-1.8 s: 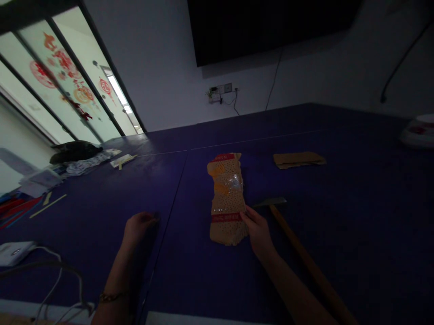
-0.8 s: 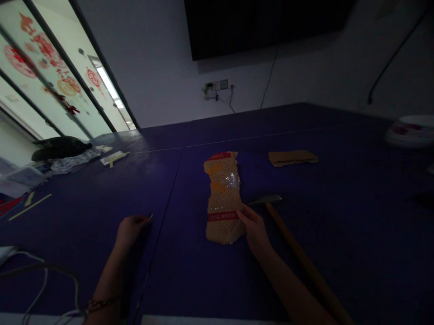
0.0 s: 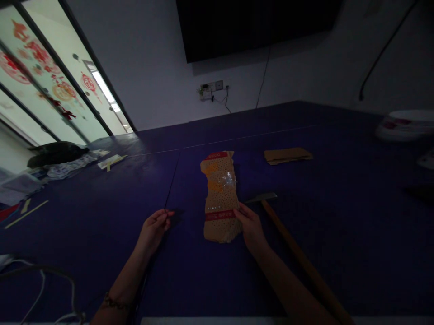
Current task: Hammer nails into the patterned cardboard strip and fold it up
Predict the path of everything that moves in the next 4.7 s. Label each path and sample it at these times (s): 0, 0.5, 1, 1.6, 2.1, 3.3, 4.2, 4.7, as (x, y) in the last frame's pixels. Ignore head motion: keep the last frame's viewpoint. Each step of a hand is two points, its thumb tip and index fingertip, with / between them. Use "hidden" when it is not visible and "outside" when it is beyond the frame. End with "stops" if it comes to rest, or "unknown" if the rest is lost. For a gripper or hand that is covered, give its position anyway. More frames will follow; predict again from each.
small metal nail: (168, 212) (209, 206) (215, 208) (217, 209) (218, 213) (220, 213) stops
left hand: (169, 217)/(167, 214) (211, 209)/(210, 208) (218, 211)/(217, 211) (218, 212)/(220, 212) (219, 214)/(220, 212) (221, 216)/(220, 215) stops
right hand: (234, 209)/(233, 203) (232, 210)/(231, 204) (231, 212)/(229, 205) (231, 214)/(227, 207) (230, 215)/(228, 206) (231, 215)/(229, 207) (232, 214)/(230, 206) (225, 218)/(222, 217)

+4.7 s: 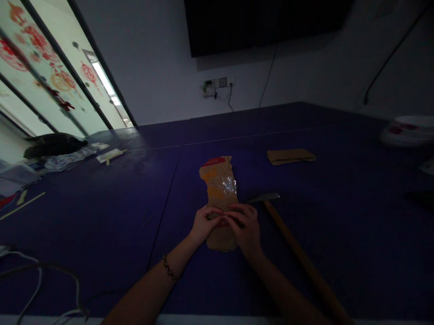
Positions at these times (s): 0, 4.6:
left hand: (223, 216)/(223, 215) (223, 214)/(217, 197)

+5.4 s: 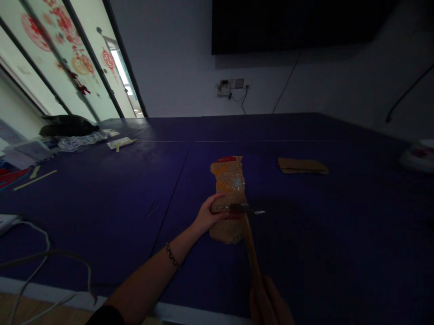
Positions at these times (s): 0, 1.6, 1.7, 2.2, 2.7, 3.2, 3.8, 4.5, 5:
wooden-handled hammer: hidden hidden hidden hidden (301, 240) (290, 240) (290, 242) stops

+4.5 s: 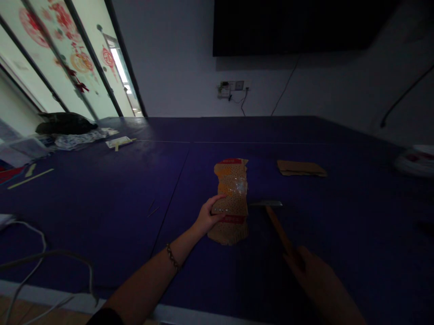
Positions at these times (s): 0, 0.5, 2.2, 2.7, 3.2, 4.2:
wooden-handled hammer: (288, 246) (288, 246) (296, 258) stops
left hand: (226, 216)/(225, 197) (227, 216)/(225, 197) (171, 212)/(174, 208) unknown
right hand: (288, 255)/(293, 262) (287, 257)/(293, 263) (243, 213)/(240, 204) stops

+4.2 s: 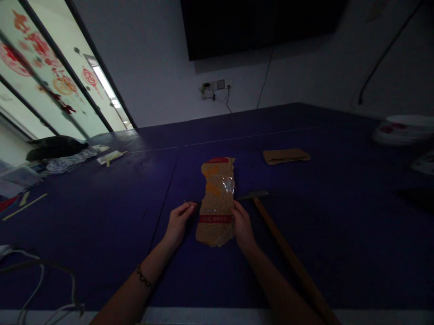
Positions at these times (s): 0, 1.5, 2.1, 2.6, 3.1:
wooden-handled hammer: (283, 244) (283, 244) (283, 244) (283, 244) (277, 234)
small metal nail: (193, 205) (214, 213) (217, 217) hidden hidden
left hand: (195, 209)/(197, 208) (213, 215)/(218, 214) (216, 218)/(216, 206) (210, 221)/(210, 205) (214, 224)/(216, 212)
right hand: (230, 210)/(227, 203) (227, 210)/(221, 206) (228, 211)/(223, 207) (232, 209)/(226, 204) (258, 234)/(264, 221)

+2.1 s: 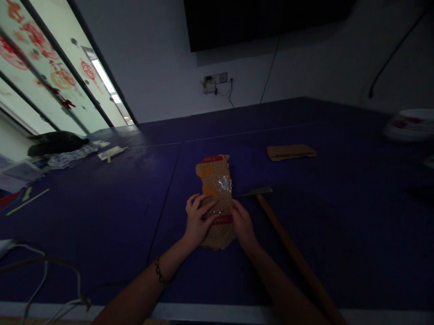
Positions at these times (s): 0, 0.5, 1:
wooden-handled hammer: (287, 240) (287, 240) (280, 231)
right hand: (230, 207)/(224, 203) (234, 205)/(228, 200) (260, 230)/(267, 217)

